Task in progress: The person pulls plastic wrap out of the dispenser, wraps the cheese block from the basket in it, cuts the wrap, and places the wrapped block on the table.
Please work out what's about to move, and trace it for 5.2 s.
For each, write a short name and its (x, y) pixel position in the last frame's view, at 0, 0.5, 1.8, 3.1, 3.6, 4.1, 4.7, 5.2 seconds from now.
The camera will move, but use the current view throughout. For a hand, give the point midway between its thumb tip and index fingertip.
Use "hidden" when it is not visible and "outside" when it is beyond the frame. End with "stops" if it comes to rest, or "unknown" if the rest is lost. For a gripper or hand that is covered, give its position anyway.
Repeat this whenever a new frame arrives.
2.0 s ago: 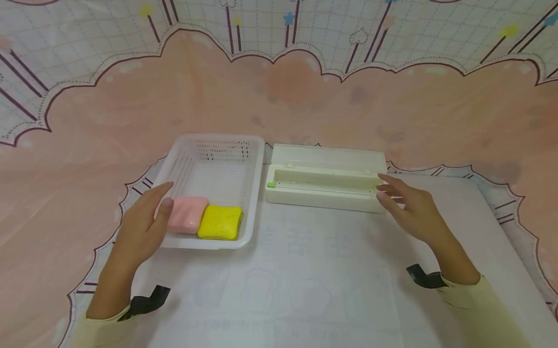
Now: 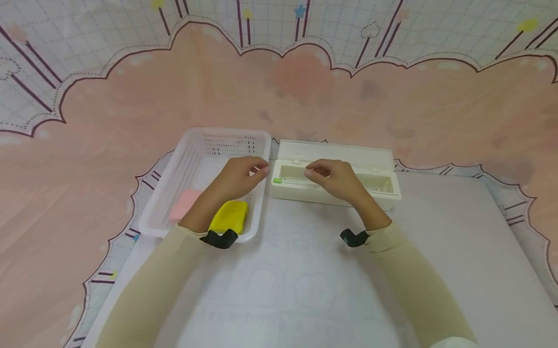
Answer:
clear plastic wrap sheet: hidden hidden hidden (333, 183) (334, 182) (337, 179) (341, 175) (344, 173)
left hand: (264, 169) (282, 167) (293, 182) (288, 180) (288, 175) (290, 169) (290, 164) (290, 158)
right hand: (299, 173) (314, 169) (358, 184) (364, 186) (366, 182) (372, 175) (383, 170) (389, 166)

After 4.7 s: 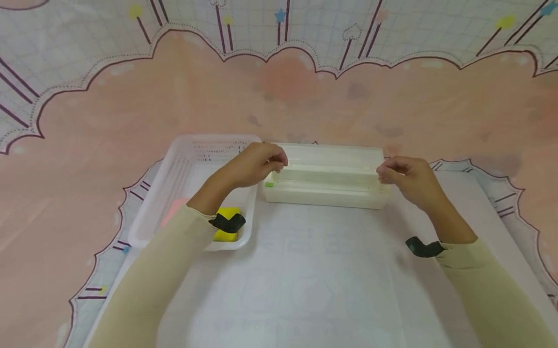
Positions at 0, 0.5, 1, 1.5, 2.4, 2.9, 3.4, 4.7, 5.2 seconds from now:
clear plastic wrap sheet: (330, 177) (332, 175) (332, 173) (336, 175) (330, 234) (325, 244) (325, 245) (326, 256) (327, 256)
left hand: (278, 167) (278, 162) (274, 154) (274, 155) (267, 263) (271, 289) (273, 287) (268, 289) (268, 275)
right hand: (372, 171) (378, 166) (387, 158) (404, 161) (401, 264) (374, 283) (365, 286) (372, 286) (371, 269)

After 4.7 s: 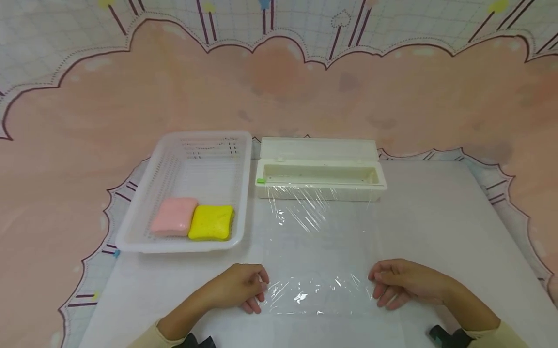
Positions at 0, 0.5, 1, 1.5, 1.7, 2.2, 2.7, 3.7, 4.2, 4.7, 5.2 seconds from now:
yellow cheese block: (212, 222) (212, 222) (212, 222) (212, 222) (212, 222) (212, 222) (212, 222) (212, 222) (212, 222) (213, 210) (205, 198)
left hand: (263, 287) (262, 273) (264, 271) (265, 271) (264, 272) (263, 274) (213, 200) (215, 211) (214, 209) (210, 198) (193, 189)
right hand: (367, 279) (366, 263) (361, 274) stops

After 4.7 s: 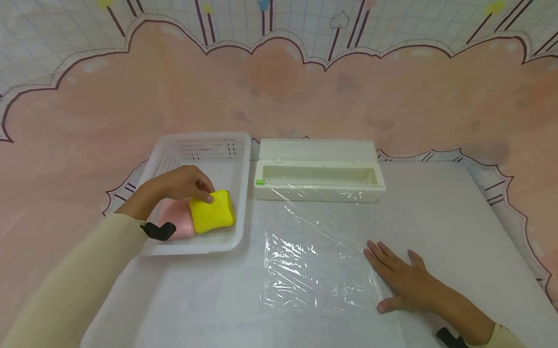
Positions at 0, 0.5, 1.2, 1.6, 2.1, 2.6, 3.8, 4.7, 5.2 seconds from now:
yellow cheese block: (212, 212) (203, 200) (226, 208) (262, 225) (304, 244) (326, 255) stops
left hand: (208, 199) (191, 190) (205, 203) (241, 219) (283, 238) (304, 249) (307, 252) (289, 274) (267, 310)

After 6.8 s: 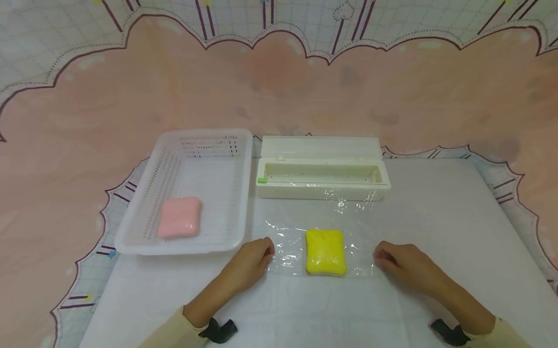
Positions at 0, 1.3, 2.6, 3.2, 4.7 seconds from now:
yellow cheese block: (325, 252) (325, 252) (323, 211) (323, 207) (322, 205)
clear plastic wrap sheet: (323, 236) (323, 235) (323, 209) stops
left hand: (265, 255) (312, 267) (308, 201) (307, 196) (262, 186)
right hand: (369, 261) (329, 271) (324, 202) (325, 198) (262, 179)

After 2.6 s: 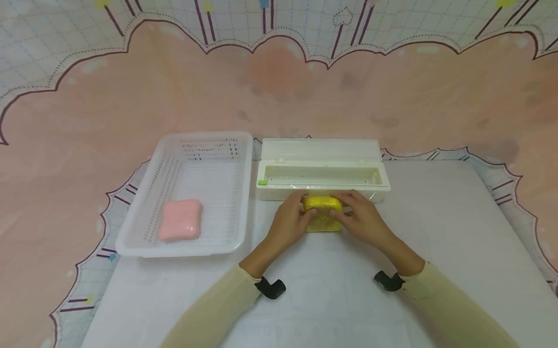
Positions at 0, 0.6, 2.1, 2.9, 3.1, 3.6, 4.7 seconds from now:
green slide cutter: (262, 183) (262, 183) (261, 182) (268, 182) (272, 182) (290, 183) (333, 183)
left hand: (308, 203) (307, 198) (262, 189) stops
right hand: (324, 204) (325, 200) (262, 181) (268, 178) (271, 178) (290, 178) (334, 180)

